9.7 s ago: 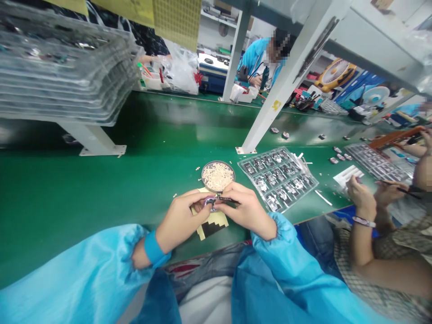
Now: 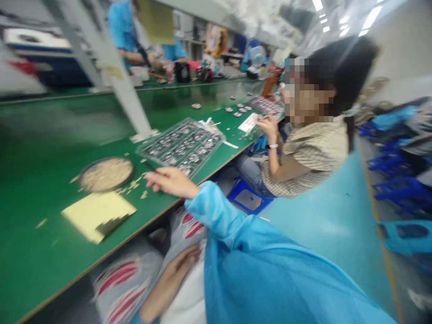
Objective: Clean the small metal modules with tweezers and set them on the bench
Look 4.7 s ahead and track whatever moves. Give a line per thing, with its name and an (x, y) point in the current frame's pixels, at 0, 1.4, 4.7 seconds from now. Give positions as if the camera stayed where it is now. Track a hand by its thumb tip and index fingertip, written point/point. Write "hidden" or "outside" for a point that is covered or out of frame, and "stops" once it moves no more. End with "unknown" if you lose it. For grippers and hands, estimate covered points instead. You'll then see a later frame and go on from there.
left hand: (197, 256)/(201, 248) (195, 247)/(203, 242) unknown

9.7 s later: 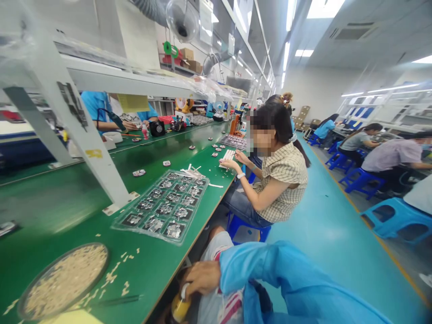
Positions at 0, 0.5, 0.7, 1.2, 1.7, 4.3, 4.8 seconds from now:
yellow drink bottle with dark label: (181, 304) (177, 305) (181, 308) (191, 299) (218, 281) (231, 287) (234, 291)
right hand: (189, 297)/(186, 302) (184, 303)/(177, 299) (180, 305)/(191, 290) (196, 297)/(195, 283) (226, 258)/(227, 262) (245, 243)/(246, 254) (243, 263)/(250, 277)

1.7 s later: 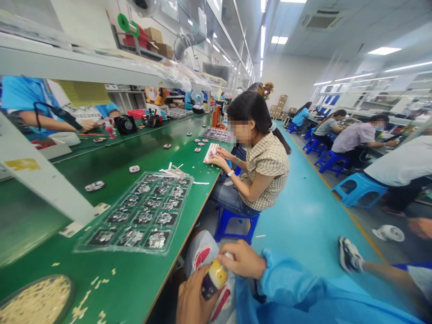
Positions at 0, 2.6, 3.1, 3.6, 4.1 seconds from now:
yellow drink bottle with dark label: (213, 280) (226, 282) (230, 285) (231, 290) (227, 291)
left hand: (215, 285)/(211, 267) (223, 292)/(225, 273) (221, 299)/(226, 269) (226, 301)/(230, 273) (227, 300)/(230, 275)
right hand: (218, 256)/(219, 259) (236, 237)/(238, 247) (236, 256)/(243, 268) (236, 262)/(237, 261) unknown

